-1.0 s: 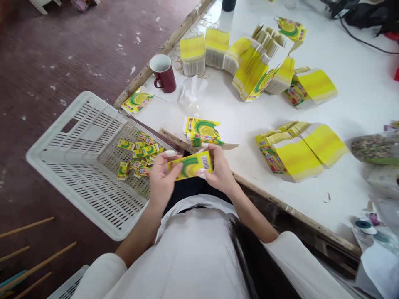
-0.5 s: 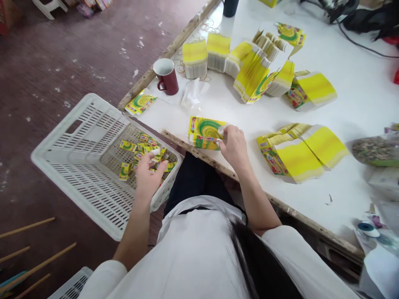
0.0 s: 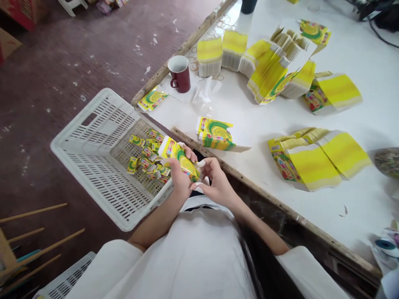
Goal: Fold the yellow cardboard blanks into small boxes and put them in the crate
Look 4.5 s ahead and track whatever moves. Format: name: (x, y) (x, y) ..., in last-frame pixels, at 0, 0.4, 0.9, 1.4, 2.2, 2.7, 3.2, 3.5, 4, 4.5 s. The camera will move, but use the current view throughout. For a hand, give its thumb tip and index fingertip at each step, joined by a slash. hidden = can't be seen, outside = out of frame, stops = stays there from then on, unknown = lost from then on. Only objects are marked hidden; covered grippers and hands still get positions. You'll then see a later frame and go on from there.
yellow cardboard box blank with green swirl: (181, 159) (199, 163) (204, 158) (210, 167) (212, 166) (204, 165) (209, 164) (167, 158) hidden hidden
left hand: (163, 159)/(190, 155) (177, 156)/(186, 157) (211, 174)/(198, 150) (219, 182)/(204, 151) (210, 183)/(212, 160) (203, 174)/(202, 157) (210, 173)/(205, 154) (178, 172)/(170, 151) (197, 175)/(193, 162) (211, 180)/(209, 167)
right hand: (189, 185)/(200, 169) (212, 166)/(213, 167) (218, 166)/(221, 164) (221, 159)/(205, 162) (206, 174)/(203, 150) (210, 172)/(201, 162) (211, 171)/(216, 148) (213, 155)/(221, 138) (226, 141)/(226, 134) (225, 140)/(227, 134)

